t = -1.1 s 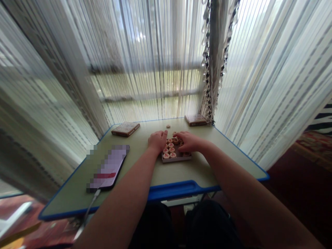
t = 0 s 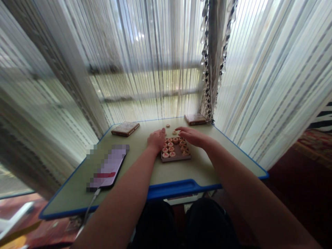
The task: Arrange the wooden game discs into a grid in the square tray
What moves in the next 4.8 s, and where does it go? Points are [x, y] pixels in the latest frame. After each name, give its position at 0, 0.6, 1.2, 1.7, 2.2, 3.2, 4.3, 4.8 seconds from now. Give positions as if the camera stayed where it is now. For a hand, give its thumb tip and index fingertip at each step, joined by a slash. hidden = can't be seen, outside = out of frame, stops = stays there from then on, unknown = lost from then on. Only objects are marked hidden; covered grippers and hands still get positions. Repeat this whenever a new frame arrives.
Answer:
round wooden game disc: hidden [189, 133] [189, 134] [189, 133] [188, 135] [187, 135] [178, 130] [177, 146]
left hand: [163, 128]/[164, 135] [162, 128]/[165, 135] [163, 130]/[164, 137] [165, 131]/[163, 137] [159, 133]/[158, 135] [165, 131]/[164, 128] [166, 126]/[167, 126] [162, 128]/[163, 129]
right hand: [179, 134]/[175, 131] [190, 136]/[188, 135] [189, 135]/[187, 135] [188, 136]/[186, 135] [188, 138]/[184, 134] [187, 134]/[182, 131] [178, 132]/[178, 129] [178, 147]/[178, 145]

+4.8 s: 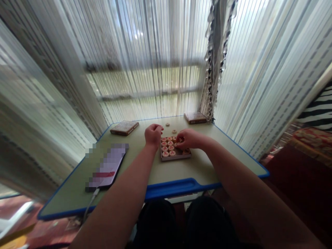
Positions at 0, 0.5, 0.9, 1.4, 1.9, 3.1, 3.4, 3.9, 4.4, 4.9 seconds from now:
left hand: [161, 127]/[163, 128] [162, 128]/[164, 129] [153, 128]/[154, 129] [158, 132]/[157, 129] [158, 133]/[159, 132] [161, 133]/[162, 134] [161, 133]/[162, 134] [159, 131]/[161, 133] [154, 132]/[155, 130] [160, 131]/[161, 134]
right hand: [178, 146]/[178, 144] [177, 146]/[178, 145] [177, 145]/[178, 144] [184, 134]/[182, 132] [187, 137]/[186, 135] [176, 145]/[176, 141] [176, 146]/[176, 141] [175, 145]/[176, 142] [177, 138]/[176, 137] [176, 132]/[176, 132]

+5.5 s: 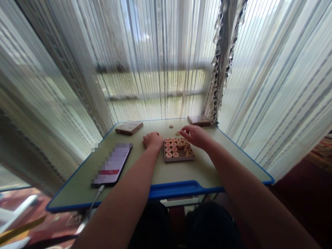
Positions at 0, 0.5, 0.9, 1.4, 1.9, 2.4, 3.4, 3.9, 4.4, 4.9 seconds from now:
round wooden game disc: hidden [159, 132] [161, 133] [162, 131] [176, 131] [180, 130] [177, 134] hidden hidden hidden
left hand: [160, 136]/[159, 135] [162, 133]/[161, 132] [163, 134]/[163, 132] [165, 131]/[164, 129] [180, 132]/[178, 130] [181, 131]/[180, 129] [176, 129]/[176, 130] [167, 128]/[168, 130] [180, 140]/[180, 140] [185, 146]/[181, 144]
right hand: [181, 132]/[181, 134] [181, 132]/[183, 136] [182, 133]/[182, 135] [183, 134]/[182, 135] [182, 135]/[180, 128] [181, 135]/[180, 130] [182, 135]/[178, 136] [173, 146]/[172, 142] [187, 129]/[190, 129] [187, 124]/[189, 128]

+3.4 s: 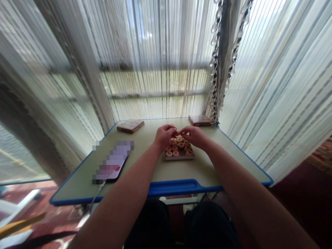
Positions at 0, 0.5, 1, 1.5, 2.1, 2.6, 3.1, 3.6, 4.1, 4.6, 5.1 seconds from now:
round wooden game disc: [178, 133] hidden hidden hidden hidden hidden [178, 128] [178, 127] [179, 130] [181, 146] [182, 151]
left hand: [177, 128]/[177, 129] [168, 127]/[169, 128] [181, 139]/[181, 139] [186, 145]/[181, 143] [182, 140]/[180, 141] [182, 143]/[180, 142] [179, 127]/[180, 128] [178, 126]/[178, 126] [180, 127]/[179, 129] [170, 127]/[170, 129] [170, 127]/[170, 129]
right hand: [183, 134]/[178, 135] [173, 145]/[173, 141] [188, 129]/[191, 128] [188, 124]/[189, 127] [193, 120]/[193, 126] [191, 120]/[192, 127] [184, 127]/[179, 130] [182, 129]/[180, 130] [180, 134]/[179, 129] [183, 150]/[181, 145] [183, 156]/[182, 152]

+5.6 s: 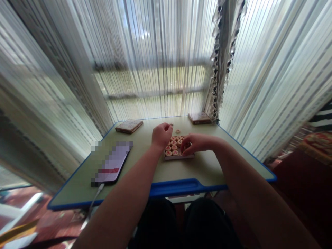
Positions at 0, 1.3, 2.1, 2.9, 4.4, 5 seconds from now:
round wooden game disc: [178, 131] [188, 132] [191, 131] [183, 135] [181, 146] [181, 147]
left hand: [171, 126]/[171, 128] [161, 125]/[165, 135] [162, 126]/[166, 136] [164, 126]/[166, 136] [165, 127]/[166, 136] [166, 128]/[166, 136]
right hand: [185, 155]/[183, 153] [185, 134]/[187, 134] [189, 133]/[189, 134] [182, 137]/[182, 135] [183, 150]/[180, 147] [183, 151]/[181, 150]

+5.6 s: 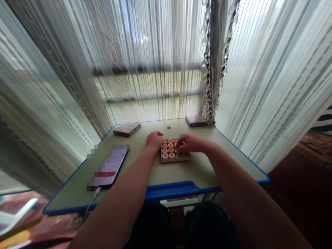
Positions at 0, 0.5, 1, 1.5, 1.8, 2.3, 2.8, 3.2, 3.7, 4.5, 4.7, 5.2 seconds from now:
round wooden game disc: [178, 149] [178, 149] [178, 149] [177, 136] [177, 133] [176, 132] [176, 133] [179, 141] [177, 149] stops
left hand: [160, 137]/[163, 136] [160, 140]/[160, 139] [161, 133]/[159, 133] [179, 138]/[175, 137] [179, 136]/[177, 134] [175, 130]/[177, 132] [175, 129]/[175, 136] [174, 129]/[173, 137] [171, 127]/[172, 135] [171, 127]/[170, 136] [166, 126]/[168, 134] [156, 124]/[161, 131]
right hand: [180, 149]/[177, 149] [178, 141]/[180, 143] [177, 137]/[179, 138] [177, 135]/[178, 136] [177, 132]/[179, 132] [178, 134]/[179, 137] [176, 137]/[177, 133] [179, 145]/[179, 142] [179, 152]/[180, 149] [178, 151]/[180, 146] [178, 138]/[181, 138] [182, 131]/[184, 133]

